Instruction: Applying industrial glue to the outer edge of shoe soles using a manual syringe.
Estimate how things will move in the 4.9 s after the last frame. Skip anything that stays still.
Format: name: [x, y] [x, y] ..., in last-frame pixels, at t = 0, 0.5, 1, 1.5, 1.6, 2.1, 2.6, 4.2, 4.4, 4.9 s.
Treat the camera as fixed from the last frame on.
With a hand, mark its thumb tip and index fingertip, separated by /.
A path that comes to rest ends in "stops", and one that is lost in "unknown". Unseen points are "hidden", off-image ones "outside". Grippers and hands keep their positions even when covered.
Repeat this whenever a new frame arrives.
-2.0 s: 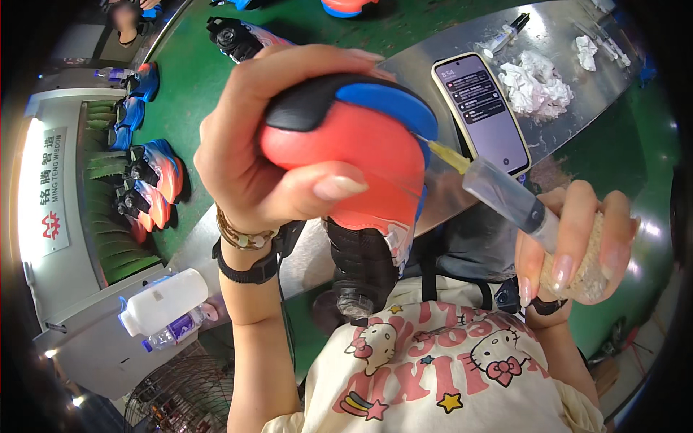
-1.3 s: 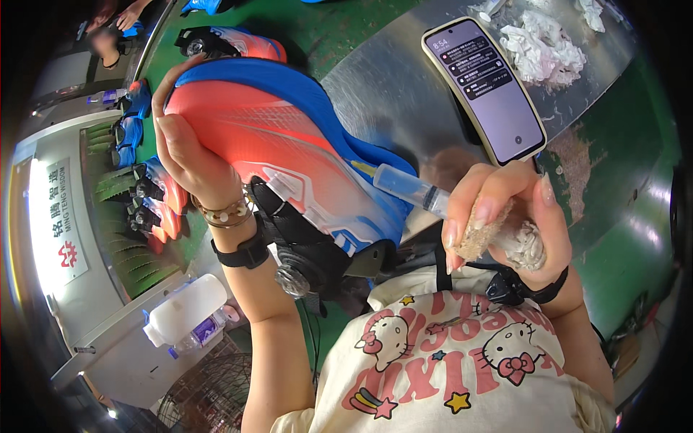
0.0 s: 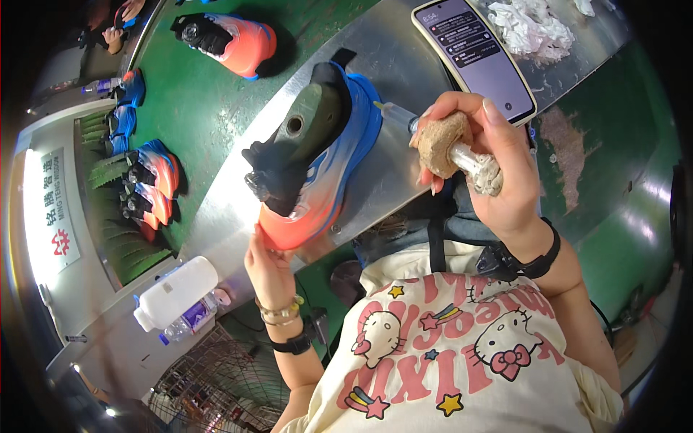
glue syringe with padded grip: [433, 141] [445, 166] [516, 207] [568, 189] [565, 187] [549, 176] [544, 185] [593, 89] [586, 86] [617, 96]
coral and blue sneaker: [314, 157] [347, 166] [363, 157] [388, 121] [387, 119] [380, 78] [379, 69] [161, 155] stops
coral and blue sneaker: [230, 42] [230, 42] [230, 42] [230, 42] [230, 42] [230, 42] [230, 42] [230, 42] [230, 42] [202, 22]
left hand: [251, 231]/[268, 223] [345, 255]/[353, 226] [414, 231]/[426, 188] [469, 153]/[470, 111] [468, 136]/[472, 100] [464, 78]/[472, 69] [456, 63]/[474, 65] [188, 136]/[199, 131] [219, 89]/[239, 102] [197, 77]/[215, 70]
right hand: [497, 105]/[433, 117] [512, 128]/[456, 142] [596, 191]/[544, 195] [650, 218]/[610, 210] [654, 224]/[610, 211] [636, 250]/[579, 218] [627, 257]/[555, 243] [624, 107]/[604, 72] [614, 92]/[590, 64] [646, 126]/[620, 82]

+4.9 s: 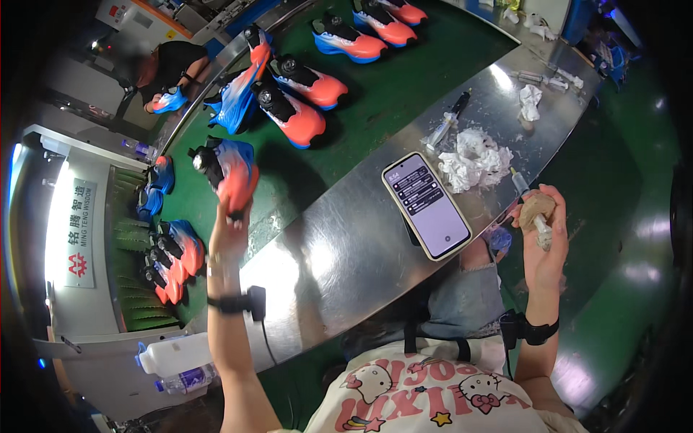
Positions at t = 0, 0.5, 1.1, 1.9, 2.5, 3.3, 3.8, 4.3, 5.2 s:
glue syringe with padded grip: [533, 206] [516, 197] [427, 297] [429, 267] [398, 280] [399, 265] [388, 266] [393, 288] [457, 306]
coral and blue sneaker: [230, 173] [303, 321] [310, 286] [296, 247] [304, 239] [309, 239] [321, 272] [340, 288] [351, 265]
left hand: [223, 200]/[235, 195] [279, 366]/[273, 349] [339, 282]/[309, 225] [302, 253]/[283, 182] [237, 214]/[220, 196] [235, 215]/[231, 204] [272, 320]/[286, 318] [339, 347]/[349, 328] [396, 282]/[419, 232]
right hand: [562, 221]/[541, 187] [545, 187]/[518, 169] [556, 309]/[489, 300] [538, 257]/[466, 266] [474, 262]/[416, 277] [437, 254]/[402, 258] [423, 256]/[391, 255] [434, 271]/[396, 274] [525, 337]/[485, 314]

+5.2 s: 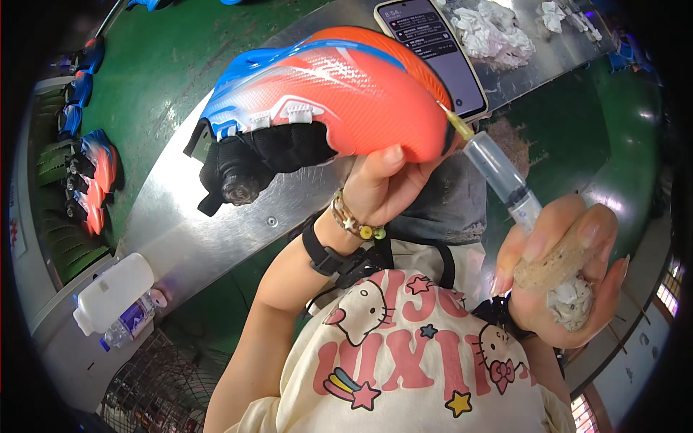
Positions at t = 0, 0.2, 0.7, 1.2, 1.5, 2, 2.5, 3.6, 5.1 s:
glue syringe with padded grip: [522, 204] [526, 190] [499, 170] [497, 177] [531, 153] [587, 127] [566, 79] [548, 64] [543, 135]
coral and blue sneaker: [325, 108] [329, 96] [318, 55] [323, 46] [299, 33] [105, 145] [108, 131] stops
coral and blue sneaker: hidden hidden hidden hidden hidden outside outside [290, 207] outside
left hand: [394, 153]/[417, 91] [406, 126]/[423, 80] [403, 62]/[422, 57] [393, 40]/[427, 53] [360, 23]/[388, 25] [115, 153]/[122, 152] outside [257, 289]/[251, 269] [406, 50]/outside
right hand: [627, 270]/[578, 225] [624, 270]/[571, 197] [573, 310]/[534, 216] [581, 287]/[514, 224] [597, 311]/[583, 201] [624, 171]/[600, 117] [603, 115]/[580, 84] [578, 78]/[555, 49] [632, 180]/[617, 184]

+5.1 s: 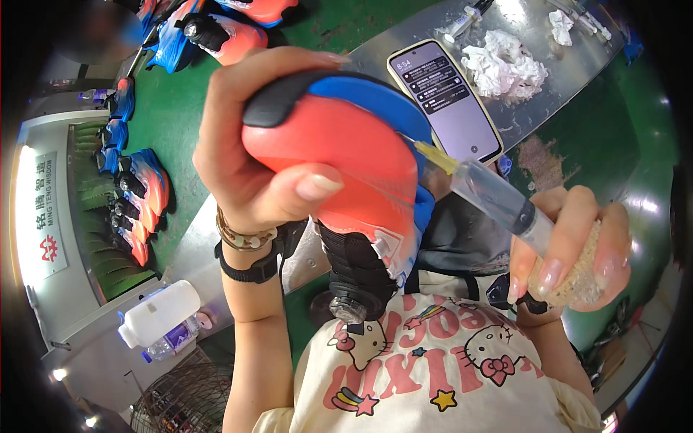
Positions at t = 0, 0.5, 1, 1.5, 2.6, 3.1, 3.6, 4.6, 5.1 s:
glue syringe with padded grip: [522, 219] [479, 215] [472, 238] [479, 212] [475, 219] [532, 258] [579, 234] [576, 225] [594, 216]
coral and blue sneaker: [344, 179] [357, 156] [337, 163] [330, 160] [379, 209] [408, 205] [438, 165] [445, 112] [438, 98]
left hand: [350, 204]/[296, 55] [244, 108]/[244, 48] [213, 80]/[226, 55] [224, 101]/[235, 92] [361, 291]/[372, 264] [408, 279]/[440, 226] [481, 211]/[491, 158] [502, 128]/[508, 123] [469, 117]/[483, 110]
right hand: [621, 258]/[598, 268] [567, 210]/[525, 228] [549, 229]/[481, 247] [534, 204]/[480, 204] [532, 197]/[475, 188] [579, 266]/[548, 234] [638, 274]/[620, 234] [615, 319]/[606, 259] [616, 320]/[613, 257]

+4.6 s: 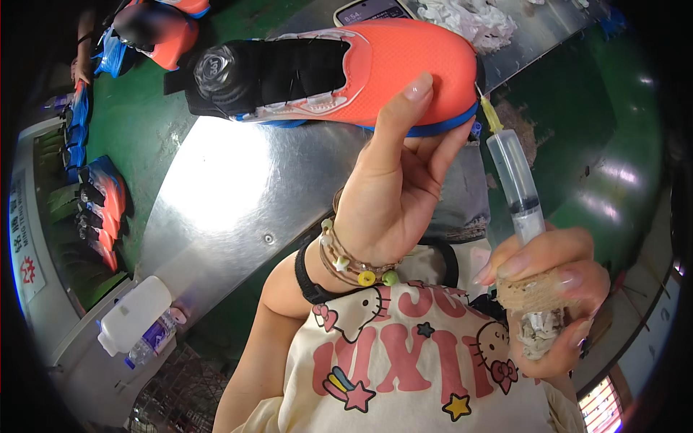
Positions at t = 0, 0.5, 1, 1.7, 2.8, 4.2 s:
glue syringe with padded grip: [525, 211] [556, 198] [571, 116] [528, 79] [549, 92] [586, 147]
coral and blue sneaker: [330, 78] [307, 69] [118, 156] [112, 126] hidden hidden
left hand: [414, 86]/[434, 81] [367, 79]/[400, 69] [114, 181]/[125, 171] [135, 107]/[113, 148] [140, 144]/[151, 140] [193, 201]/[149, 112]
right hand: [580, 342]/[569, 263] [584, 336]/[582, 257] [614, 175]/[592, 101] [555, 82]/[533, 51] [585, 117]/[563, 80] [666, 234]/[643, 138]

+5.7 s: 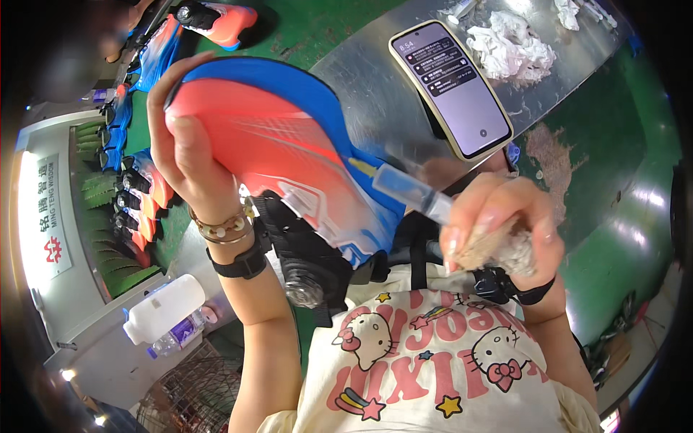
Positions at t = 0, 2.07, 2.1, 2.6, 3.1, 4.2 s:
glue syringe with padded grip: [446, 211] [435, 206] [437, 208] [492, 240] [565, 206] [542, 205]
coral and blue sneaker: [287, 168] [337, 205] [339, 206] [354, 194] [384, 143] [376, 94]
left hand: [179, 113]/[191, 61] [333, 285]/[340, 262] [339, 288]/[345, 261] [392, 267]/[410, 217] [460, 166]/[462, 126] [451, 87]/[467, 85]
right hand: [570, 221]/[468, 223] [488, 183]/[433, 180] [489, 184]/[435, 181] [546, 255]/[524, 218] [642, 251]/[612, 209] [608, 287]/[547, 248]

